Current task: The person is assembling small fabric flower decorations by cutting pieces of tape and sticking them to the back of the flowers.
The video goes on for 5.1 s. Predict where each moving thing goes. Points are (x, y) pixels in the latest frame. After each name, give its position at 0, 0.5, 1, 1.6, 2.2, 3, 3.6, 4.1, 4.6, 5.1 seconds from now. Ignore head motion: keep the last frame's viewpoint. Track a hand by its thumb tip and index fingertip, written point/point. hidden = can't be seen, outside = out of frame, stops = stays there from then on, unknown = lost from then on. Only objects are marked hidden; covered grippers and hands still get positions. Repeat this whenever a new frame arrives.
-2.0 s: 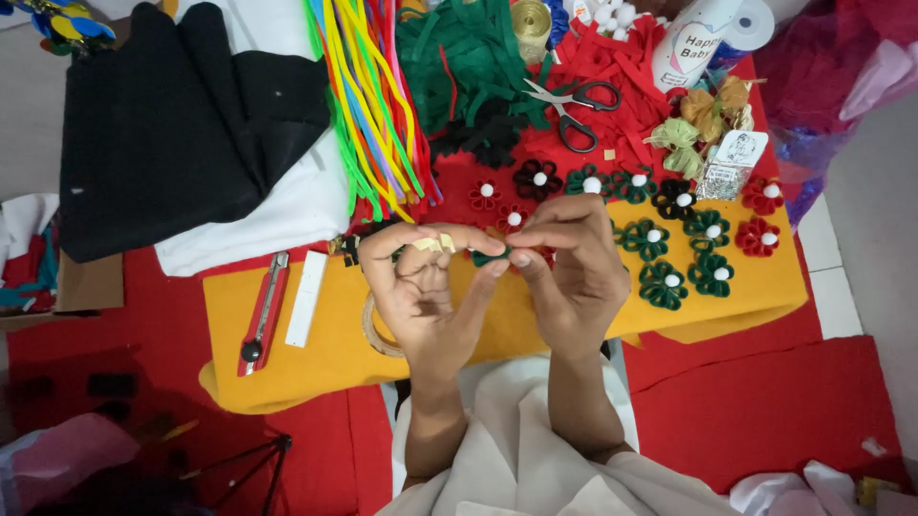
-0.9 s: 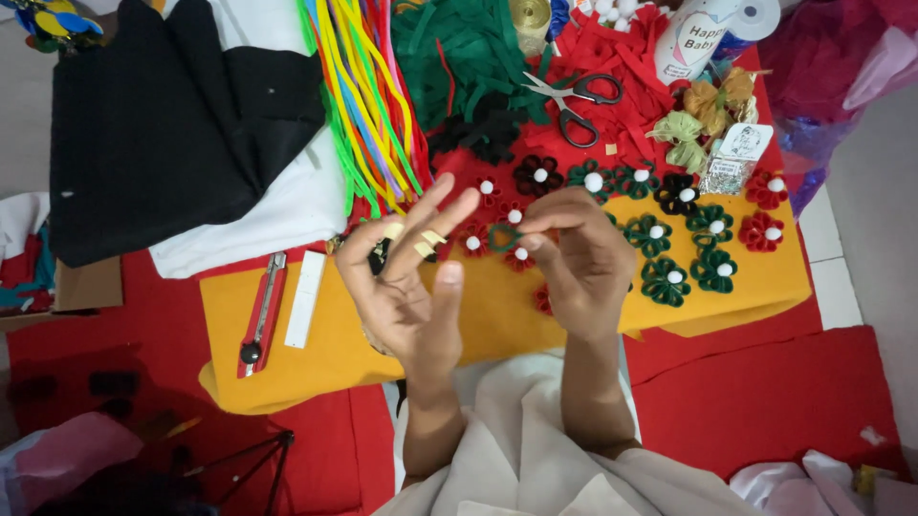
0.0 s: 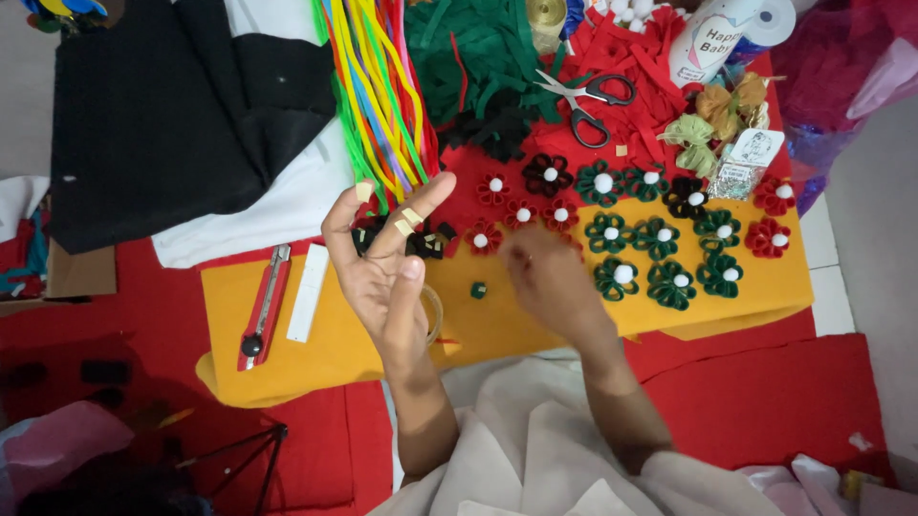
green felt strip: hidden hidden (546, 53) (498, 193) (492, 233) (506, 238) (502, 248) (499, 257) (502, 258) (512, 258)
small beige tape piece: (412, 216) (422, 211) (422, 196) (453, 199) (452, 224) (480, 235) hidden hidden (522, 257) (530, 256)
small beige tape piece: (364, 191) (377, 183) (398, 175) (413, 183) (406, 196) (439, 208) (479, 212) (424, 221) (432, 234) (448, 240)
small beige tape piece: (403, 226) (411, 220) (413, 203) (447, 213) (443, 232) (467, 244) (499, 250) (452, 253) (444, 252) (457, 254)
left hand: (420, 254)/(373, 197) (422, 230)/(388, 188) (441, 219)/(406, 176) (487, 248)/(423, 185) (498, 253)/(412, 192) (522, 234)/(441, 201) (535, 258)/(480, 209) (503, 255)/(436, 220) (506, 256)/(441, 232) (522, 257)/(460, 237)
right hand: (525, 264)/(514, 269) (499, 80)/(500, 81) (545, 40)/(547, 50) (521, 200)/(521, 207) (508, 220)/(513, 212) (531, 229)/(536, 221) (524, 235)/(523, 241) (554, 248)/(552, 263) (533, 248)/(538, 246) (550, 238)/(551, 246)

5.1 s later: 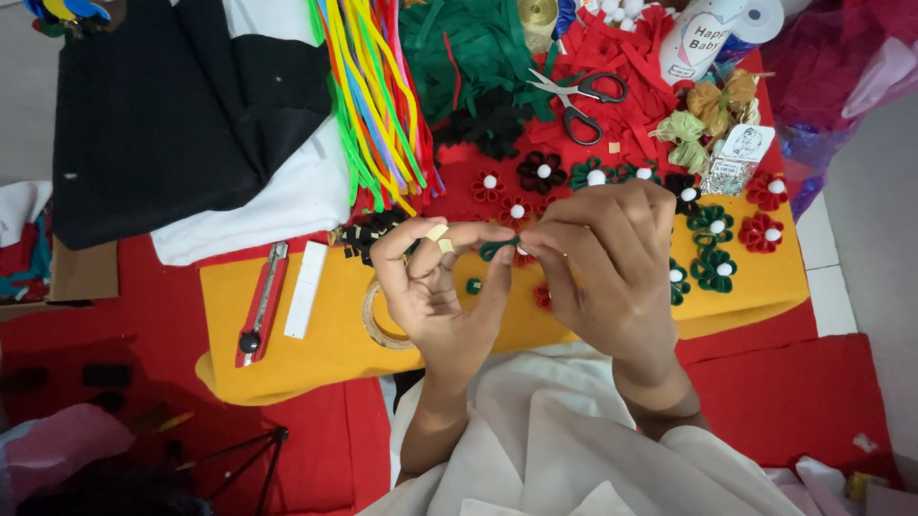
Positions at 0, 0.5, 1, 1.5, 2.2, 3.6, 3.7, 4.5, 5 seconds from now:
green felt strip: (496, 248) (496, 255) (497, 270) (508, 274) (531, 239) (487, 293) stops
green felt strip: hidden hidden hidden hidden hidden hidden hidden (522, 49) (496, 198)
small beige tape piece: (436, 232) (434, 238) (435, 261) (449, 259) (450, 250) (375, 174) (375, 172) (394, 196) hidden
small beige tape piece: (445, 247) (447, 245) (445, 265) (454, 265) (469, 265) (423, 229) (423, 227) (401, 211) (391, 203)
left hand: (508, 249)/(446, 228) (510, 255)/(445, 236) (508, 272)/(443, 257) (517, 278)/(452, 253) (514, 288)/(464, 253) (397, 274)/(386, 178) (408, 262)/(384, 176) (441, 216)/(404, 162) (475, 217)/(470, 213)
right hand: (535, 229)/(536, 238) (524, 244)/(547, 249) (532, 253)/(539, 252) (535, 261)/(535, 252) (558, 245)/(557, 240) (546, 114)/(539, 128) (538, 74)/(520, 80) (523, 50)/(526, 45) (503, 202)/(516, 189)

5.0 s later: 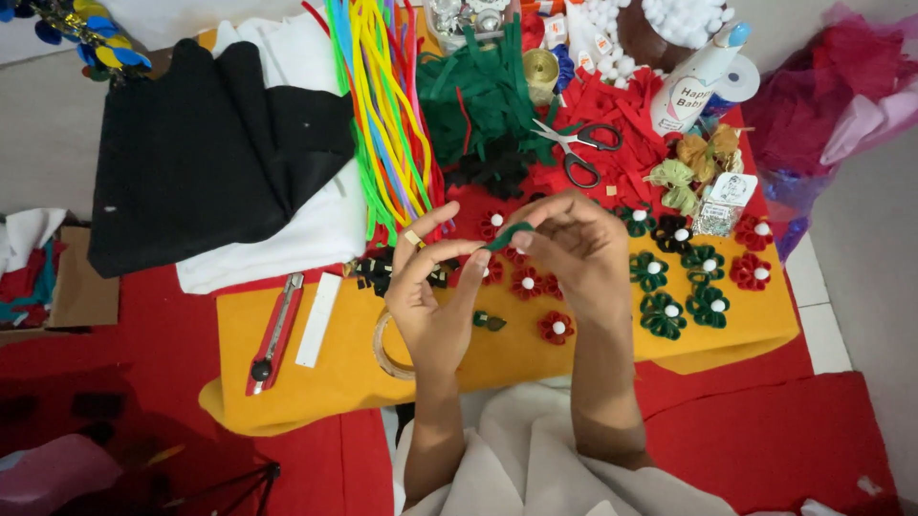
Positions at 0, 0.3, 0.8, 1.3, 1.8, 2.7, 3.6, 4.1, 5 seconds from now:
green felt strip: (506, 235) (519, 254) (536, 299) (530, 311) (545, 292) (547, 294) (535, 277) (536, 277) (554, 284)
small beige tape piece: (412, 238) (396, 243) (406, 254) (399, 255) (424, 254) (458, 263) (447, 260) (443, 264) (458, 268)
left hand: (488, 252)/(484, 248) (495, 261)/(489, 261) (513, 277)/(512, 275) (517, 281)/(498, 266) (544, 313)/(510, 266) (534, 289)/(541, 281) (518, 279)/(528, 275) (517, 279)/(525, 274) (530, 285)/(532, 287)
right hand: (512, 239)/(525, 227) (544, 239)/(547, 238) (525, 286)/(529, 279) (515, 292)/(514, 281) (542, 274)/(535, 277) (554, 272)/(542, 274) (534, 270)/(535, 269) (535, 271)/(536, 270) (547, 274)/(562, 267)

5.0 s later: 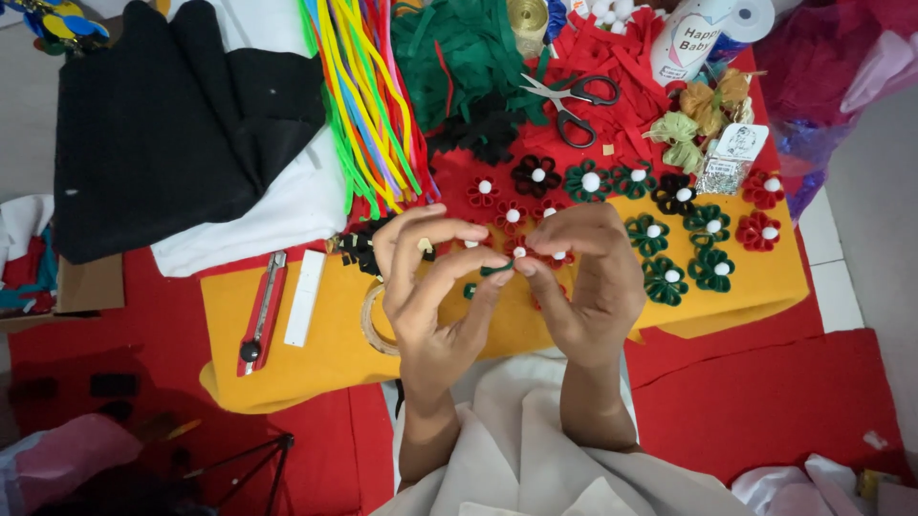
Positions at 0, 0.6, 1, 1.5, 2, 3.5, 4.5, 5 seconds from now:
green felt strip: (496, 268) (500, 264) (511, 246) (521, 238) (483, 280) stops
green felt strip: hidden hidden hidden hidden hidden hidden (512, 76) (488, 133)
small beige tape piece: (425, 245) (417, 235) (407, 236) (416, 234) (404, 225) (390, 235) (410, 208) (404, 188)
left hand: (505, 261)/(506, 263) (503, 264)/(505, 260) (501, 255)/(492, 224) (487, 257)/(499, 220) (445, 238)/(415, 189) (410, 241)/(388, 210) (467, 233)/(461, 195) (475, 203)/(433, 151)
right hand: (525, 247)/(541, 239) (527, 249)/(519, 246) (529, 246)/(535, 242) (535, 234)/(539, 233) (491, 269)/(498, 276) (472, 73)/(472, 84) (525, 56)/(510, 48) (505, 112)/(494, 89)

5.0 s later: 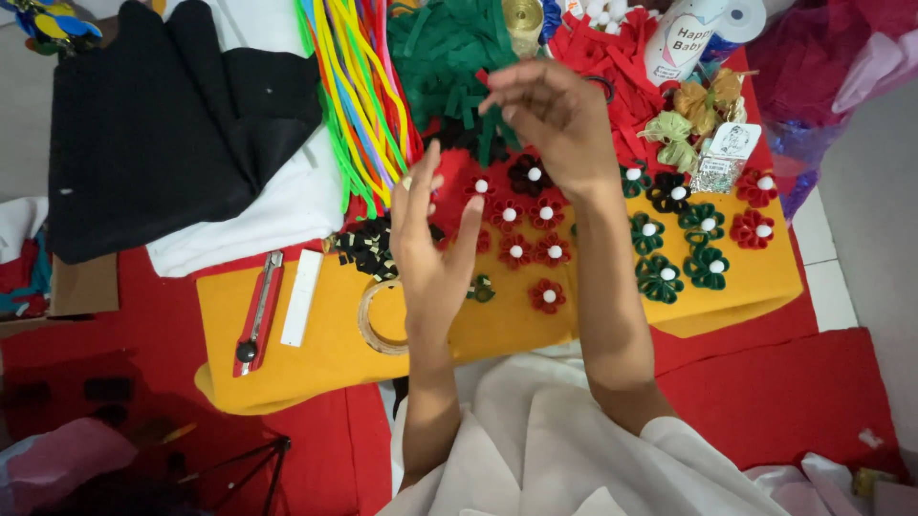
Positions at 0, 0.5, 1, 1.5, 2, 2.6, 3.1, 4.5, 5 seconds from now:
green felt strip: (489, 129) (578, 152) (593, 182) (619, 189) (623, 182) (542, 208) (510, 247) (501, 243) (520, 288)
red felt strip: (483, 77) (483, 77) (483, 77) (525, 100) hidden hidden hidden hidden hidden
small beige tape piece: (406, 183) hidden hidden hidden hidden (448, 179) (407, 205) (424, 219) (457, 241)
left hand: (477, 198)/(435, 147) (463, 43)/(463, 27) (472, 83)/(445, 85) (498, 41)/(492, 66) (579, 8)/outside (542, 242)/(523, 199) (481, 225)/(490, 220) (507, 242)/(512, 231) (523, 277)/(511, 288)
right hand: (506, 109)/(495, 85) (589, 144)/(594, 125) (604, 170)/(610, 158) (629, 179)/(639, 165) (632, 171)/(647, 155) (552, 191)/(565, 184) (530, 238)/(535, 230) (529, 216)/(528, 205) (492, 236)/(489, 224)

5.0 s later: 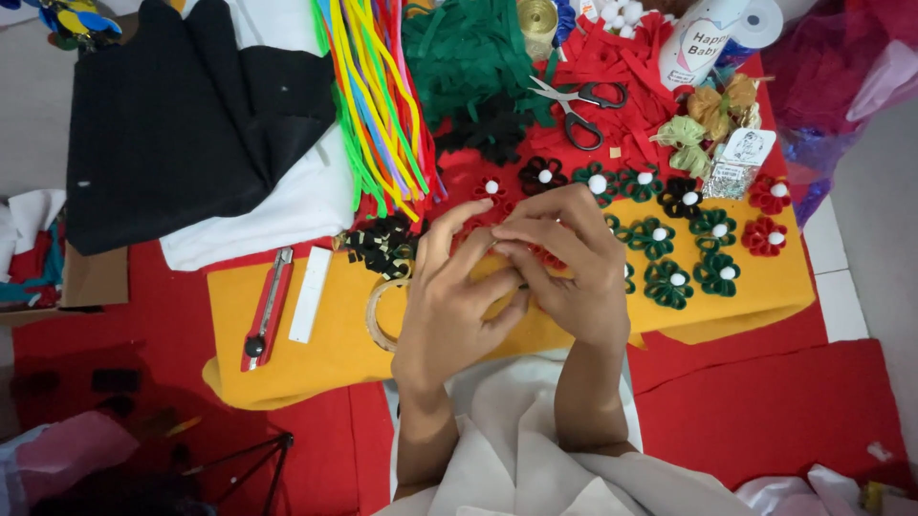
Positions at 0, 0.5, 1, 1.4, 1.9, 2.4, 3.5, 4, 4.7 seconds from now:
green felt strip: (523, 287) (541, 333) (473, 272) (478, 267) (487, 275) (487, 278) (488, 280) (514, 254) (493, 261)
small beige tape piece: (460, 238) (494, 261) (530, 286) (505, 268) hidden hidden hidden hidden hidden
left hand: (525, 277)/(514, 287) (550, 321)/(552, 329) (471, 270)/(477, 259) (489, 262)/(487, 257) (502, 266)/(501, 264) (503, 272)/(503, 268) (504, 269)/(504, 274) (501, 267)/(499, 231) (417, 258)/(422, 219)
right hand: (495, 235)/(492, 223) (539, 279)/(526, 274) (534, 278)/(540, 278) (514, 252)/(511, 258) (517, 249)/(514, 261) (509, 252)/(530, 243) (507, 261)/(513, 263) (537, 246)/(541, 249) (514, 258)/(514, 254)

